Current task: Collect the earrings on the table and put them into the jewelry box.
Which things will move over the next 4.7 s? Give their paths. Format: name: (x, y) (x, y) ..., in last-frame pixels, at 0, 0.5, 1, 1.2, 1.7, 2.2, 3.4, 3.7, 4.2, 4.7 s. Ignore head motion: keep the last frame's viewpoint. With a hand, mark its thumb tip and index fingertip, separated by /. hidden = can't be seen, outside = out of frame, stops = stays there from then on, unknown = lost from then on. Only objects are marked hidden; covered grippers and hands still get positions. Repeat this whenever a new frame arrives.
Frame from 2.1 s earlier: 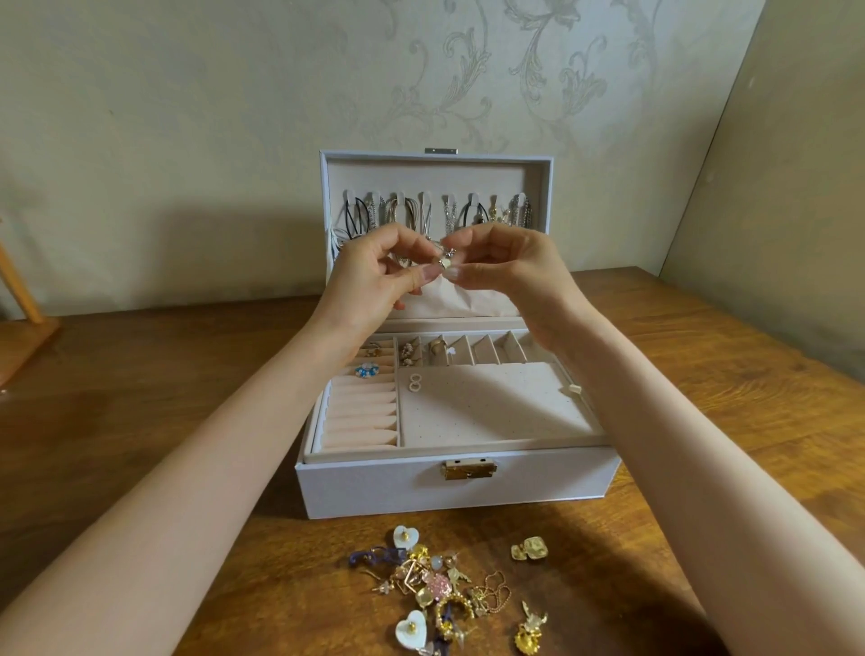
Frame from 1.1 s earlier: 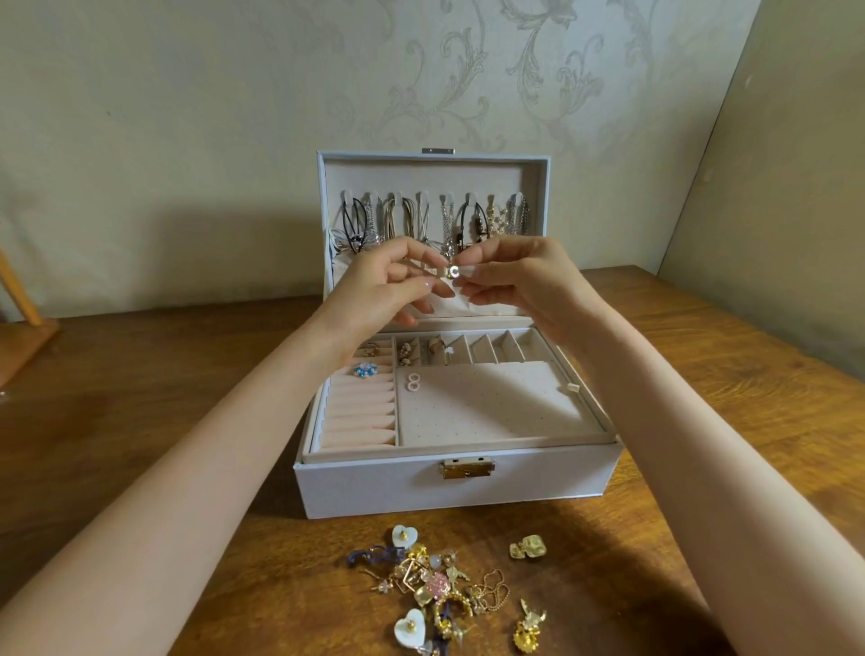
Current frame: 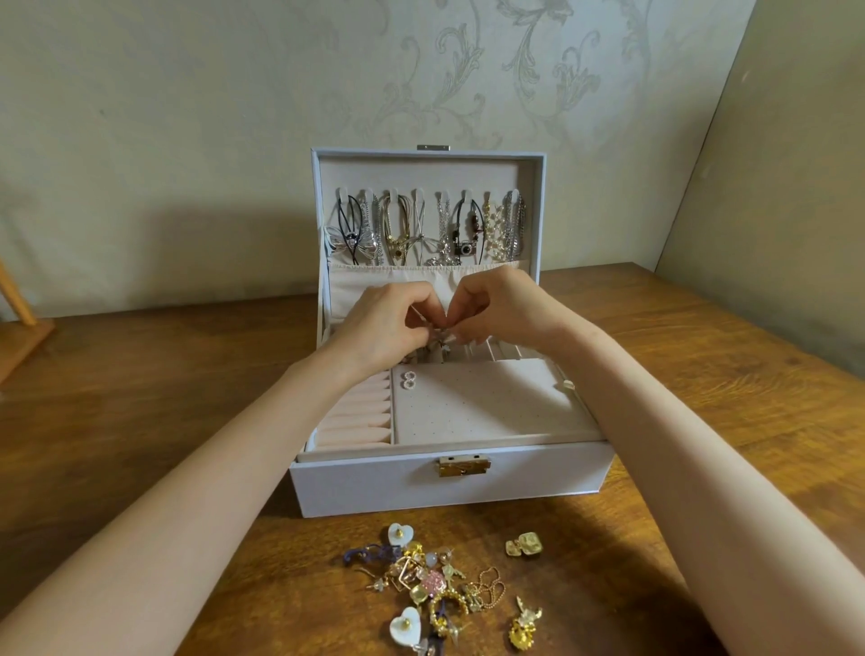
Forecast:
small pearl earring: (443, 335) (447, 340) (446, 351) stops
hammered pale gold earring: (526, 544) (526, 544) (526, 544) (526, 544) (526, 544) (526, 544) (531, 543) (528, 547) (535, 545) (524, 521)
left hand: (427, 335)/(442, 324) (432, 346)/(447, 330) (428, 335)/(442, 337) (426, 343)/(442, 347) (429, 321)/(439, 312) (468, 490)/(459, 471) (479, 613)/(479, 598) (439, 543)/(434, 547) (379, 545)/(361, 542) (414, 538)/(401, 542)
right hand: (457, 340)/(454, 327) (468, 348)/(461, 327) (464, 354)/(455, 335) (461, 353)/(454, 337) (466, 328)/(463, 319) (473, 439)/(471, 433) (513, 535)/(517, 530) (523, 540)/(522, 538) (532, 540)/(532, 527) (525, 523)/(533, 512)

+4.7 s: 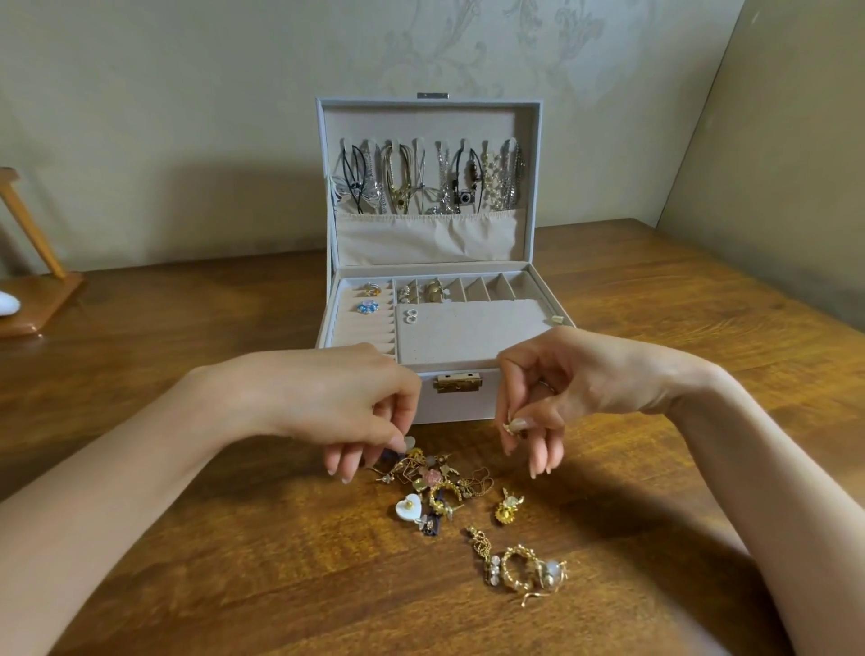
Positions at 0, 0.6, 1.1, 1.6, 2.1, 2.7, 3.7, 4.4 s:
hammered pale gold earring: (511, 429) (509, 403) (508, 385) hidden hidden hidden hidden hidden
white heart earring: (408, 442) (408, 442) (408, 442) (408, 442) (394, 449) (394, 390) (387, 517) (387, 517)
white heart earring: (408, 507) (408, 507) (408, 507) (408, 507) (408, 507) (432, 464) (523, 457) (523, 457)
left hand: (415, 438)/(405, 442) (411, 446)/(405, 445) (395, 453)/(409, 443) (418, 440)/(418, 433) (397, 422)/(391, 431) (406, 375)/(391, 379) (418, 463)/(413, 462) (390, 453)/(380, 457)
right hand: (510, 424)/(517, 416) (510, 405)/(518, 397) (512, 386)/(515, 386) (487, 441)/(487, 431) (427, 486)/(423, 462) (426, 456)/(426, 454) (476, 466)/(472, 452) (431, 467)/(418, 454)

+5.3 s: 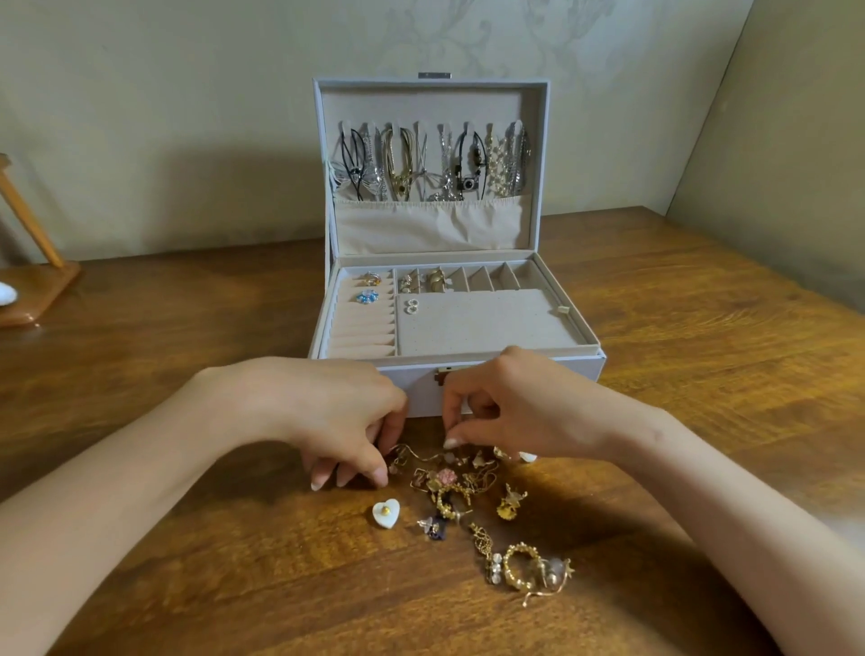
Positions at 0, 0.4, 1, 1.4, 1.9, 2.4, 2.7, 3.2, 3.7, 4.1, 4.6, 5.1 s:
gold beaded hoop earring: (453, 503) (453, 503) (498, 440) (499, 417) (494, 330) (488, 260) (480, 246) (469, 226) (458, 234) (464, 261) (461, 273) (447, 276)
gold beaded hoop earring: (522, 565) (522, 565) (522, 565) (529, 539) (455, 354) hidden hidden hidden (434, 236) (431, 248) (435, 257) (433, 230)
left hand: (398, 474)/(390, 455) (410, 471)/(401, 460) (500, 569)/(511, 530) (528, 546)/(519, 538) (498, 379)/(478, 376) (454, 260)/(446, 260) (442, 219)/(452, 218) (469, 255)/(466, 238) (456, 248)/(460, 244) (449, 258)/(457, 256) (449, 266)/(459, 267) (451, 228)/(447, 192)
right hand: (437, 440)/(445, 429) (456, 460)/(439, 447) (496, 422)/(486, 423) (499, 402)/(494, 398) (496, 340)/(481, 327) (495, 265)/(491, 259) (474, 246)/(459, 237) (466, 235)/(477, 233) (463, 250)/(465, 239) (470, 273)/(468, 264) stops

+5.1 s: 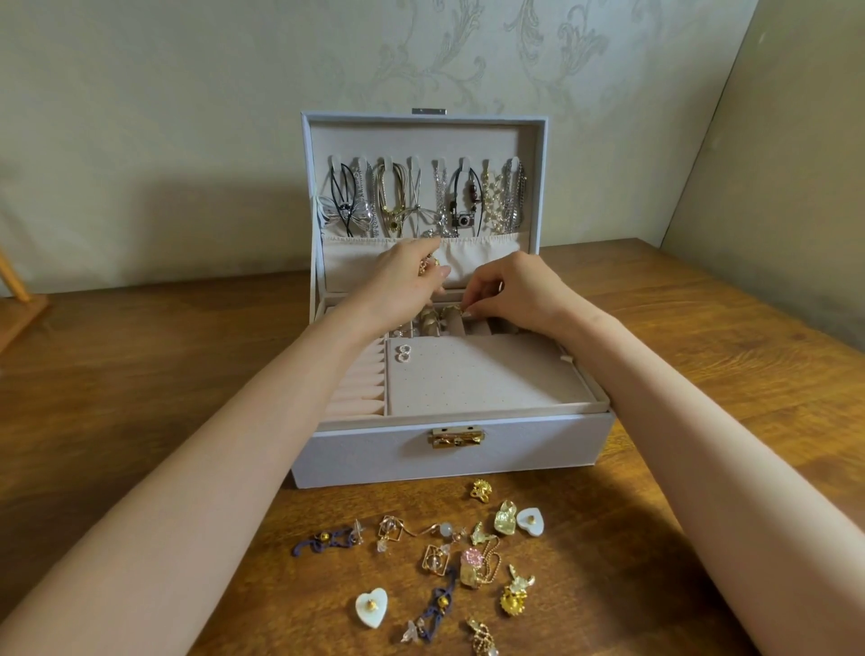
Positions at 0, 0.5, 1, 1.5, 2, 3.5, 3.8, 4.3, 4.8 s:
gold beaded hoop earring: (427, 266) (452, 273) (464, 271) (459, 268) (461, 320) stops
beige inner compartment lid: (482, 373) (482, 373) (482, 373) (482, 373) (482, 373) (482, 373) (488, 380) (502, 358) (413, 288)
left hand: (446, 265)/(441, 227) (456, 271)/(456, 267) (460, 270)/(455, 250) (458, 263)/(468, 252) (459, 313)/(460, 311) (398, 358)/(405, 321) (396, 362)/(401, 323) (450, 437)/(497, 415) (387, 500)/(437, 400)
right hand: (465, 316)/(461, 308) (455, 293)/(458, 259) (465, 276)/(475, 259) (469, 270)/(477, 257) (476, 325)/(467, 300) (533, 368)/(535, 347) (540, 358)/(562, 350) (574, 296)/(572, 316) (567, 304)/(554, 306)

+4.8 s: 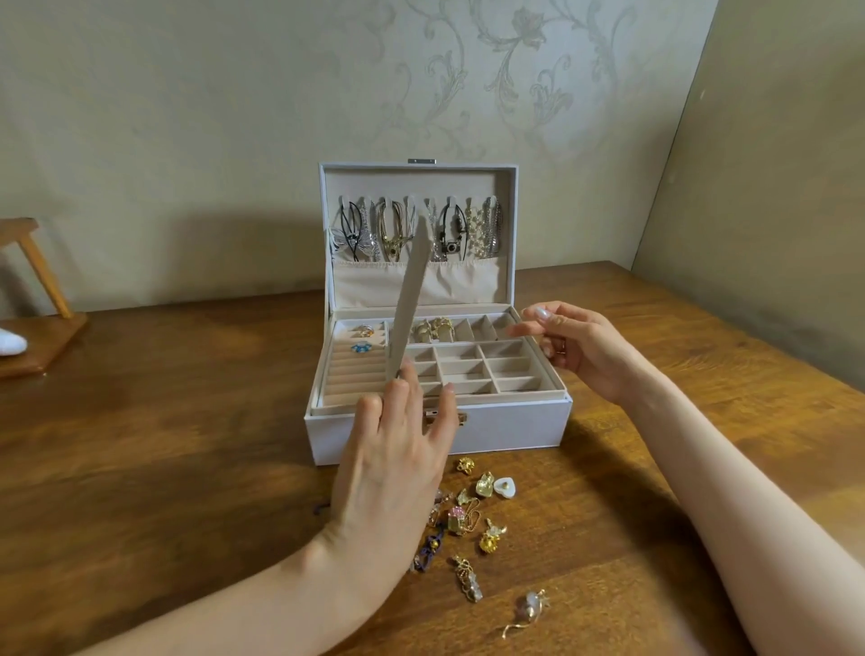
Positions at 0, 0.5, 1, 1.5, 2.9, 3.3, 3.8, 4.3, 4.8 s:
beige inner compartment lid: (409, 298) (303, 360) stops
round gold stud earring: (465, 465) (465, 465) (469, 467) (472, 411) (430, 369) (415, 346) (415, 333) (410, 345) (405, 357)
left hand: (389, 473)/(428, 391) (425, 451)/(449, 364) (465, 482)/(462, 463) (475, 414)/(467, 408) (434, 386)/(444, 348) (421, 357)/(430, 335) (416, 337)/(413, 329) (417, 345)/(423, 345) (417, 299)/(413, 302)
right hand: (533, 315)/(524, 316) (532, 316)/(523, 318) (533, 316)/(521, 317) (522, 311)/(522, 318) (490, 440)/(486, 430) (476, 482)/(463, 470) (472, 352)/(464, 339) (442, 350)/(437, 341) (448, 345)/(446, 338)

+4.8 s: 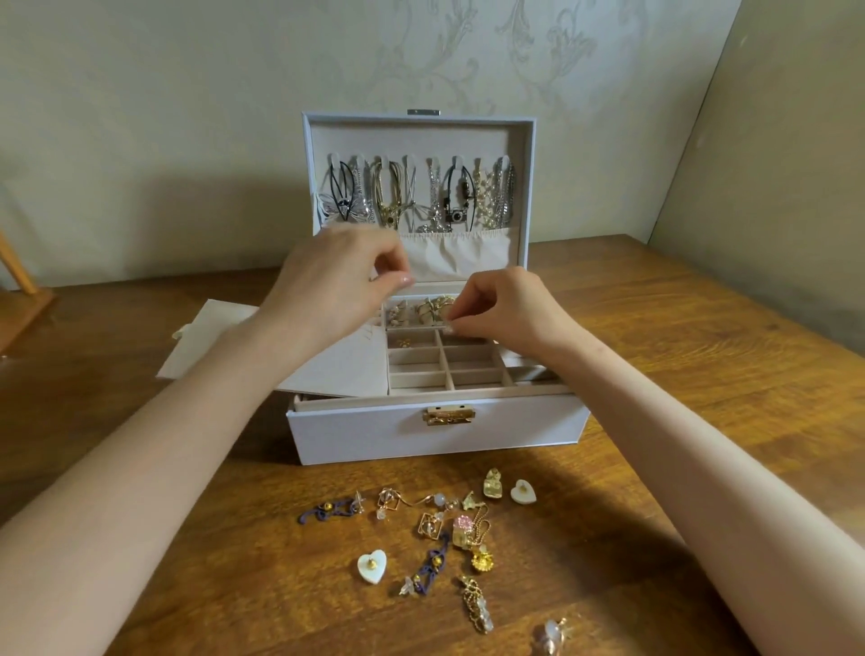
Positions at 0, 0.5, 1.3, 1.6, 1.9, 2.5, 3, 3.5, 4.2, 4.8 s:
round gold stud earring: (482, 560) (482, 560) (474, 419) (392, 305) (383, 301) (394, 316) (410, 324) (414, 332) (418, 342) hidden
left hand: (418, 275)/(413, 278) (505, 542)/(503, 518) (473, 430)/(501, 405) (389, 307)/(408, 295) (389, 311)/(401, 295) (397, 312)/(401, 302) (419, 319)/(420, 311) (431, 327)/(445, 329) (407, 259)/(406, 261) (469, 321)/(460, 289)
right hand: (453, 328)/(450, 320) (443, 335)/(444, 327) (458, 332)/(444, 331) (459, 336)/(454, 336) (469, 333)/(456, 332) (470, 335)/(465, 328) (456, 331)/(461, 338) (451, 336)/(461, 339) (459, 333)/(444, 330) (467, 299)/(471, 301)

